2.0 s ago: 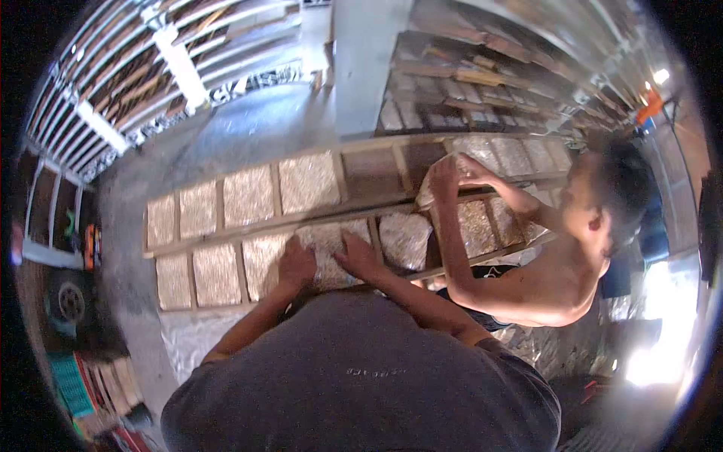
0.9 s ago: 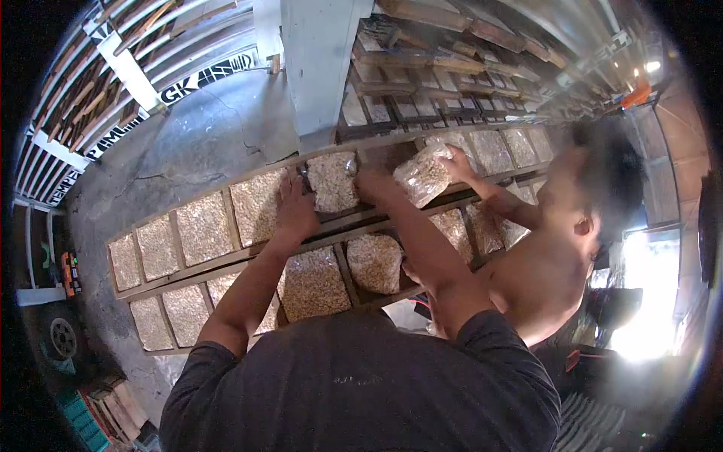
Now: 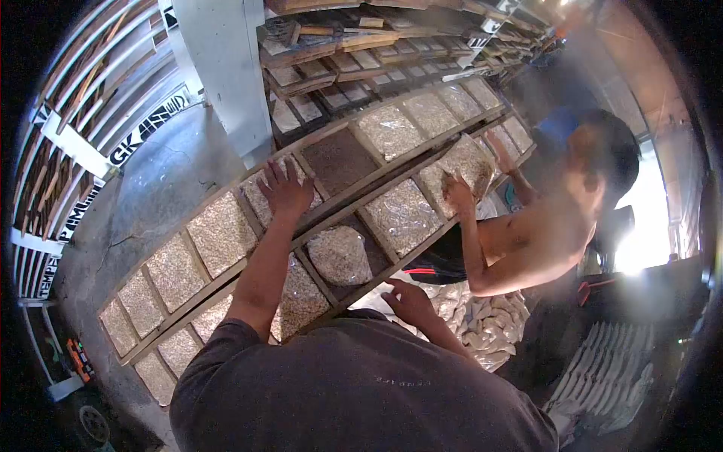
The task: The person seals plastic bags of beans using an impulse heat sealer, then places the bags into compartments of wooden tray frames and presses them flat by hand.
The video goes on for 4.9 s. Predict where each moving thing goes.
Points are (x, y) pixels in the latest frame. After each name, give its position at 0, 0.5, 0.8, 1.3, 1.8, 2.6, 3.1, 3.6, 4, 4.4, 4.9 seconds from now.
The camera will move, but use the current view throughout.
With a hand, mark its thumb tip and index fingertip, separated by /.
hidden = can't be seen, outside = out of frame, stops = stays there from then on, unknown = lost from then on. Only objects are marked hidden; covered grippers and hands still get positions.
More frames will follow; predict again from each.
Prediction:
clear plastic bag of beans: (339, 255) (339, 255) (331, 253) (274, 279) (244, 281) (253, 314) (258, 308) (262, 311) stops
left hand: (312, 176)/(284, 159) (314, 168)/(286, 153) (298, 237)/(267, 207) (240, 296)/(242, 281) (222, 321)/(226, 294) (216, 316)/(221, 313) (208, 314)/(222, 303) (230, 327)/(235, 317) (236, 333)/(234, 325) (233, 334)/(234, 331) (232, 333)/(231, 330)
right hand: (383, 296)/(387, 282) (361, 266)/(373, 249) (336, 256)/(348, 245) (281, 293)/(283, 269) (267, 291)/(260, 278) (251, 308)/(247, 301) (258, 303)/(257, 293) (254, 303)/(253, 277) (217, 302)/(212, 293) (219, 299)/(219, 293) (213, 305)/(215, 300)

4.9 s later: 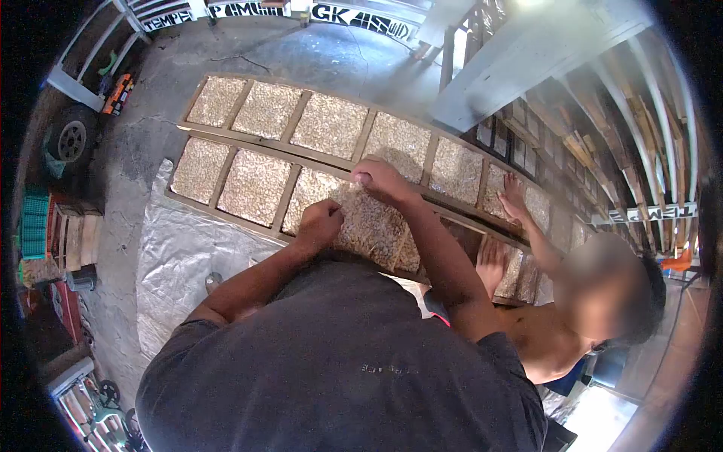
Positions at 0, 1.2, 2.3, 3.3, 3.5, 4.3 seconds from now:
left hand: (341, 210)/(338, 209) (348, 211)/(341, 209) (355, 185)/(353, 179) (339, 206)/(335, 205) (342, 204)/(338, 202) (338, 207)/(333, 207)
right hand: (357, 179)/(357, 177) (373, 182)/(370, 178) (367, 181)/(364, 177) (355, 183)/(350, 170) (357, 184)/(352, 171) (388, 205)/(375, 208)

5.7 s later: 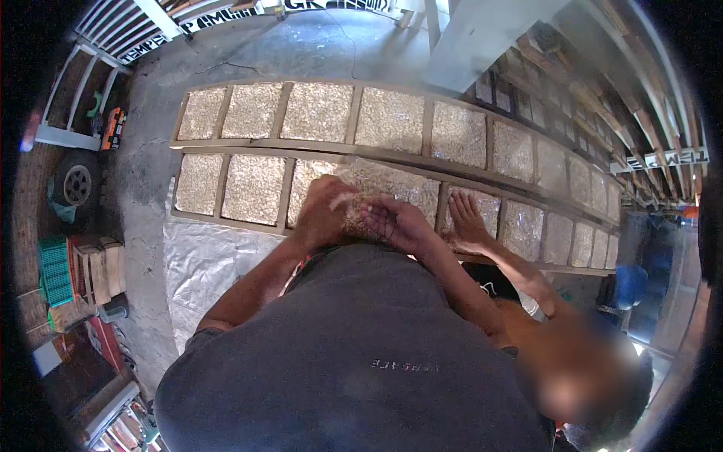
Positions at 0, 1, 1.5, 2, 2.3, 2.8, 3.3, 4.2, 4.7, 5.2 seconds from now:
left hand: (351, 200)/(353, 189) (304, 170)/(302, 164) (332, 178)/(334, 165) (310, 186)/(313, 178) (342, 217)/(346, 202) (307, 198)/(305, 190) (326, 206)/(328, 201) (324, 123)/(322, 121) (325, 109)/(328, 108) (348, 194)/(340, 190)
right hand: (384, 195)/(369, 199) (361, 189)/(351, 198) (357, 176)/(345, 183) (350, 192)/(341, 201) (342, 194)/(327, 202) (347, 192)/(336, 203) (345, 195)/(333, 203) (392, 192)/(379, 196) (402, 196)/(391, 199) (405, 203)/(391, 210)

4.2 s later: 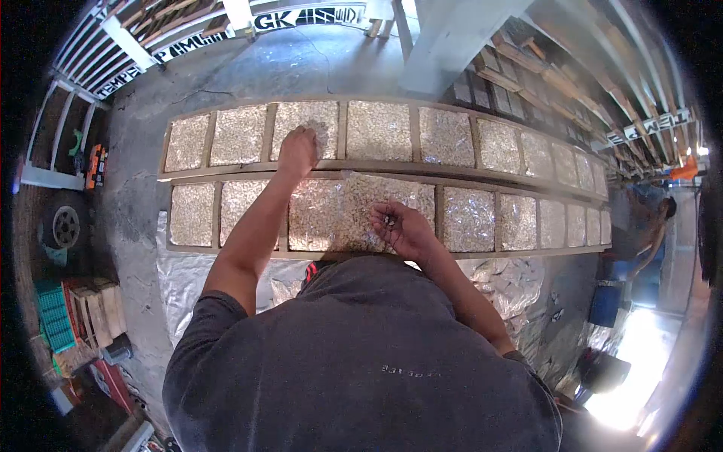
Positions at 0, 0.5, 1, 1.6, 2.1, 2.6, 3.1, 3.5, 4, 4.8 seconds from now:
clear plastic bag of beans: (371, 210) (371, 210) (374, 212) (370, 213) (369, 209) (358, 227) (262, 388) (181, 441) outside hidden
left hand: (313, 141)/(311, 139) (314, 126)/(315, 125) (348, 209)/(339, 206) (337, 216)/(333, 217) (348, 198)/(349, 199) (379, 214)/(383, 213) (251, 406)/(243, 401) outside/(173, 450) outside unknown
right hand: (391, 202)/(379, 207) (401, 204)/(390, 209) (406, 211)/(392, 219) (470, 242)/(464, 256) (365, 385)/(357, 385) (223, 397)/(220, 393) (198, 410)/(201, 406) (170, 424)/(175, 415) outside unknown

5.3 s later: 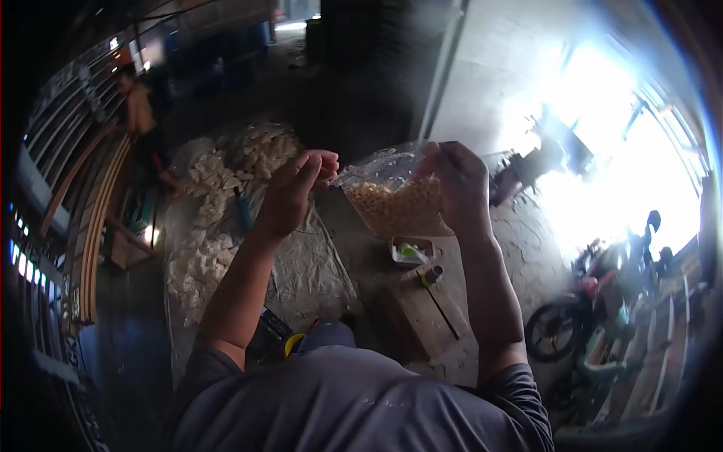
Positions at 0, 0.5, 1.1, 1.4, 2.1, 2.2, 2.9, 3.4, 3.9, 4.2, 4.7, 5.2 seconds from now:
clear plastic bag of beans: (392, 194) (336, 120) (296, 83) (303, 92) (295, 99) (293, 102) (292, 100) (306, 94) (299, 89) (303, 77) (318, 65) (320, 63)
left hand: (323, 163)/(330, 156) (302, 123)/(302, 125) (267, 84)/(267, 88) (276, 103)/(272, 104) (283, 107)/(280, 107) (279, 109)/(277, 109) (286, 109)/(284, 110) (297, 91)/(296, 93) (280, 97)/(273, 98) (286, 81)/(283, 83) (294, 61)/(295, 60) (295, 56)/(296, 57)
right hand: (429, 146)/(424, 156) (356, 86)/(353, 94) (307, 58)/(305, 62) (303, 69)/(305, 73) (292, 79)/(293, 83) (289, 81)/(290, 85) (282, 82)/(281, 87) (296, 78)/(294, 84) (295, 70)/(293, 74) (307, 59)/(305, 62) (327, 46)/(325, 50) (331, 45)/(329, 49)

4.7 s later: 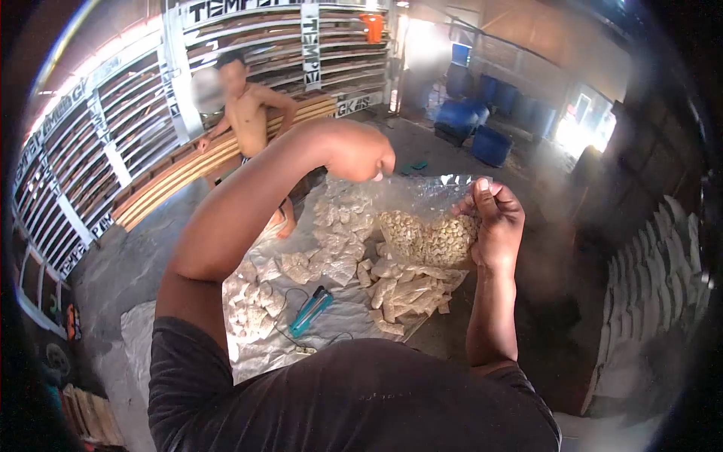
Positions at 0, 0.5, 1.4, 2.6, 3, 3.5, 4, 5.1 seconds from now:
clear plastic bag of beans: (426, 223) (430, 222) (395, 247) (356, 257) (364, 269) (345, 315) (329, 322) (324, 315)
left hand: (371, 173)/(385, 173) (378, 161)/(387, 165) (392, 223)/(387, 214) (348, 256)/(345, 253) (357, 285)/(348, 278) (348, 320)/(345, 316) (324, 329)/(323, 332) (310, 322)/(312, 321)
right hand: (484, 179)/(473, 188) (493, 181)/(482, 192) (433, 201)/(428, 209) (359, 243)/(351, 241) (374, 260)/(372, 259) (347, 304)/(348, 304) (327, 306)/(328, 309) (325, 301)/(326, 301)

